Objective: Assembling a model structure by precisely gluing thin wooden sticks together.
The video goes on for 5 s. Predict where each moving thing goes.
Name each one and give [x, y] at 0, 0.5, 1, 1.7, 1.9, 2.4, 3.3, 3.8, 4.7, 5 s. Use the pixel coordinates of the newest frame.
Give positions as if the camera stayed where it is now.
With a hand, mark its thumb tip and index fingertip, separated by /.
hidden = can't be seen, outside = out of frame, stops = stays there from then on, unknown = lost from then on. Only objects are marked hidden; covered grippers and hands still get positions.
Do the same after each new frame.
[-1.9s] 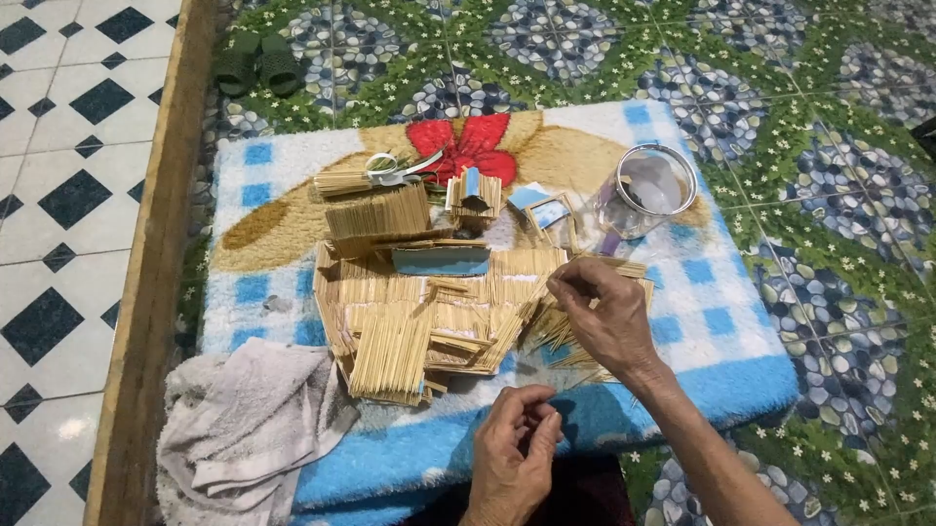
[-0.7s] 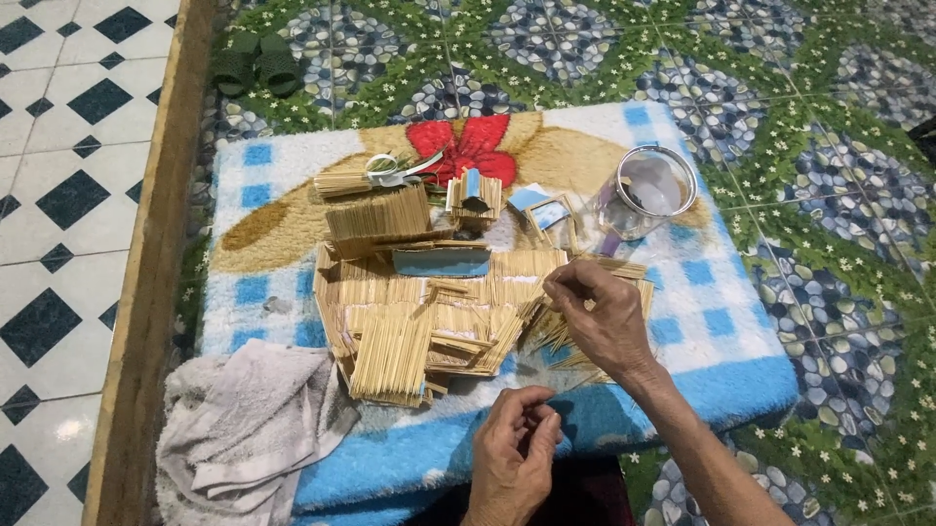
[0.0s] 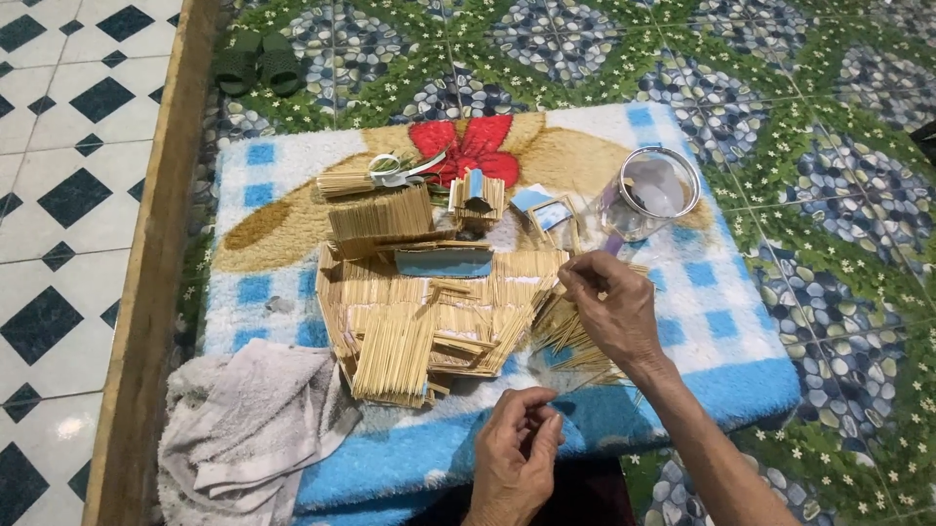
thin wooden stick: [546, 294] [546, 295] [544, 296] [626, 326] [674, 361] [694, 373] [553, 300] [529, 274] [585, 269] [539, 278]
left hand: [557, 416]/[557, 397] [555, 416]/[557, 397] [556, 416]/[556, 398] [563, 422]/[564, 400] [603, 403]/[605, 381] [572, 373]/[597, 372] [553, 398]/[564, 373] [552, 371]/[559, 361] [554, 379]/[563, 364] [548, 400]/[559, 378]
right hand: [564, 273]/[563, 274] [563, 273]/[562, 277] [562, 273]/[562, 274] [644, 321]/[645, 314] [702, 352]/[709, 351] [719, 382]/[725, 377] [574, 288]/[571, 295] [544, 282]/[546, 281] [625, 278]/[609, 266] [571, 280]/[569, 277]

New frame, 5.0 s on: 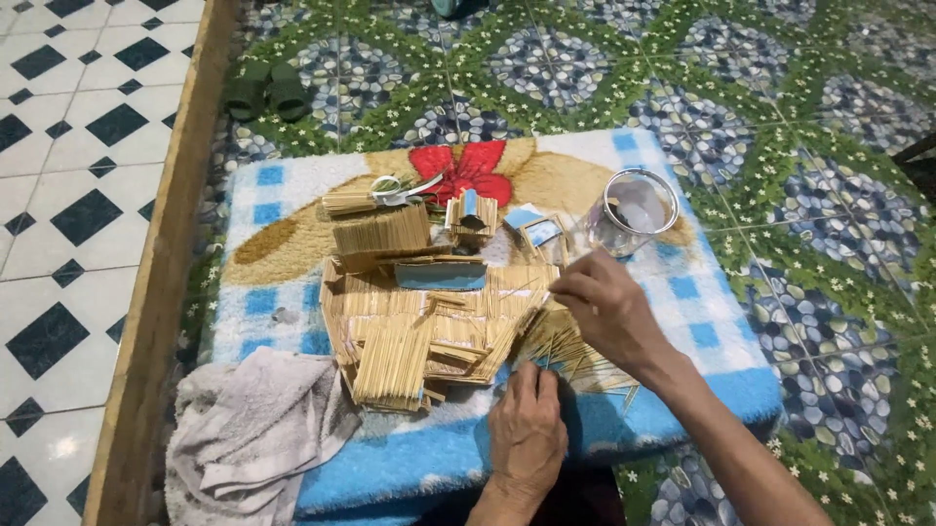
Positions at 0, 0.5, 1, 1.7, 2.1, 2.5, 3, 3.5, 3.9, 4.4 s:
thin wooden stick: [526, 291] [499, 281] hidden hidden hidden hidden hidden hidden hidden hidden
right hand: [556, 292]/[554, 290] [513, 283]/[519, 284] [510, 279]/[524, 287] [510, 284]/[514, 287] [511, 292]/[508, 286] [510, 284]/[501, 277] [511, 288]/[510, 283] [513, 284]/[521, 285] [531, 301]/[533, 307] [522, 303]/[527, 307]

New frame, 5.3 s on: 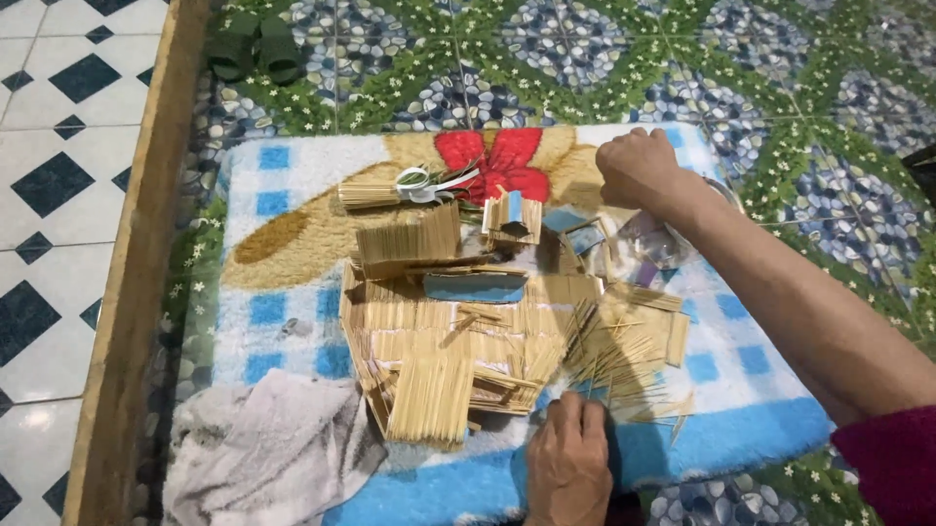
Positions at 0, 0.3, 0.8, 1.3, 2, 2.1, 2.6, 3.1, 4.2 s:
left hand: [581, 428]/[590, 418] [573, 404]/[583, 418] [579, 414]/[587, 426] [588, 425]/[593, 416] [591, 446]/[606, 428] [590, 450]/[606, 432] [584, 453]/[600, 432] [586, 461]/[605, 430] [607, 419]/[611, 419]
right hand: [623, 180]/[627, 181] [613, 184]/[606, 187] [615, 188]/[604, 199] [631, 170]/[622, 178] [640, 362]/[614, 354] [623, 356]/[614, 358] [595, 356]/[604, 366] [610, 352]/[611, 355] [625, 312]/[607, 318]

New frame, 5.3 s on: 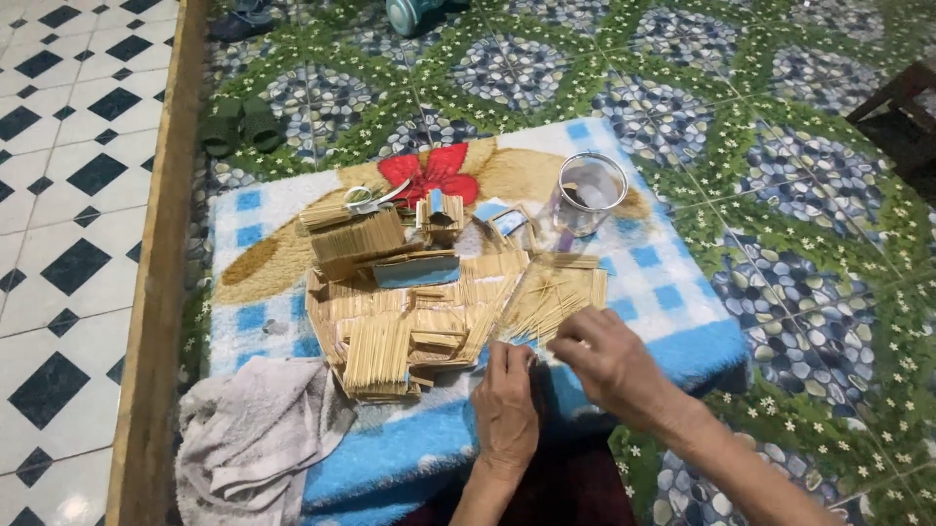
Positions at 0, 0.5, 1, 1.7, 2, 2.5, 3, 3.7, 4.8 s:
thin wooden stick: hidden hidden hidden [560, 334] [560, 326] [507, 288] [479, 289] hidden hidden
left hand: [523, 362]/[529, 356] [525, 378]/[528, 360] [533, 363]/[522, 336] [528, 358]/[526, 360] [525, 357]/[524, 359] [515, 379]/[519, 352] [515, 362]/[516, 353] [514, 383]/[521, 354] [530, 358]/[522, 335]
right hand: [565, 349]/[554, 345] [558, 352]/[548, 353] [566, 339]/[569, 335] [572, 315]/[571, 321] [570, 297]/[568, 300] [536, 275]/[521, 280] [508, 274]/[490, 287] [568, 287]/[562, 288] [603, 315]/[600, 314]

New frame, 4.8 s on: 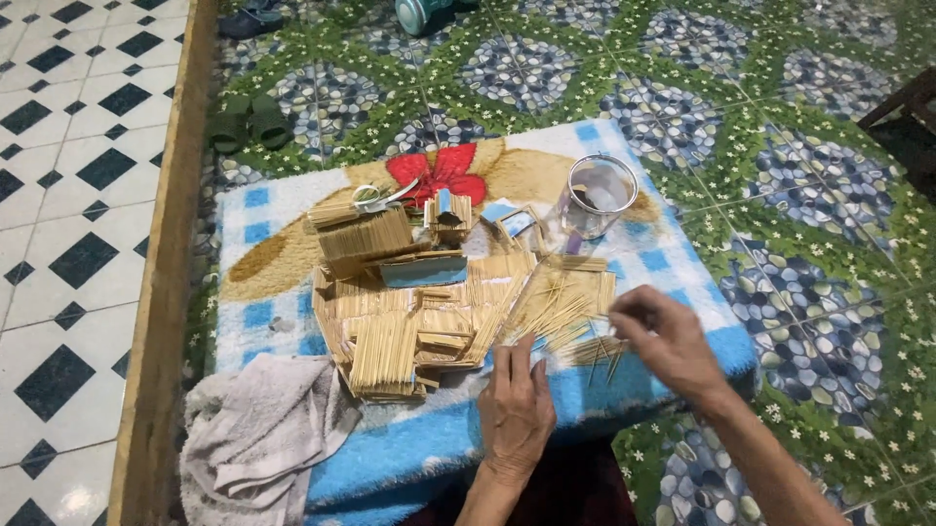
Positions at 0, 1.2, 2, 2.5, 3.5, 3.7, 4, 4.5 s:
thin wooden stick: [597, 319] [530, 292] [496, 281] [495, 278] hidden hidden hidden hidden
thin wooden stick: hidden hidden hidden hidden [625, 339] [631, 336] [627, 323] [510, 287]
left hand: [539, 361]/[532, 337] [516, 381]/[527, 338] [523, 357]/[522, 336] [528, 356]/[526, 337] [567, 370]/[560, 353] [565, 368]/[555, 346] [557, 362]/[546, 343] [534, 391]/[533, 333]
right hand: [613, 319]/[611, 317] [553, 287]/[549, 292] [518, 280]/[503, 277] [512, 282]/[503, 276] [631, 315]/[660, 315] [662, 305]/[663, 321] [643, 293]/[643, 300] [552, 269]/[523, 278]

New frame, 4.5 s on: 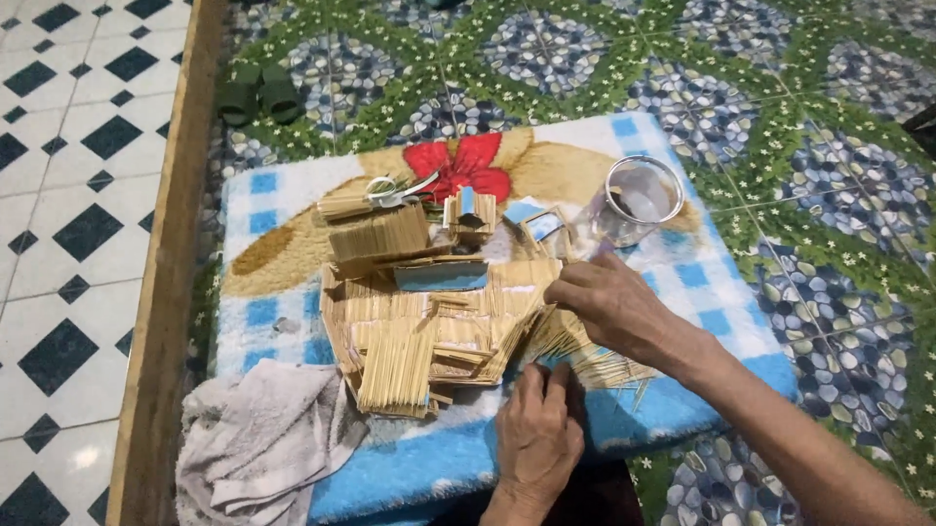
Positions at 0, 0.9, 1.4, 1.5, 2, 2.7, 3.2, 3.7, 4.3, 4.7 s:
thin wooden stick: [538, 308] [517, 292] hidden hidden hidden hidden hidden hidden hidden hidden
thin wooden stick: hidden hidden hidden [615, 344] [582, 328] [506, 286] [504, 277] hidden hidden hidden
left hand: [557, 422]/[559, 359] [563, 395]/[556, 362] [573, 385]/[566, 372] [575, 388]/[571, 391] [553, 417]/[560, 397] [545, 409]/[550, 384] [544, 400]/[551, 385] [539, 411]/[547, 389] [533, 419]/[545, 387] [523, 418]/[540, 401]
right hand: [586, 291]/[553, 299] [529, 301]/[531, 298] [636, 328]/[630, 323] [631, 346]/[626, 332] [594, 318]/[596, 314] [527, 288]/[529, 294] [517, 280]/[524, 281] [527, 289]/[529, 295] [520, 292]/[521, 289] [526, 290]/[525, 287]

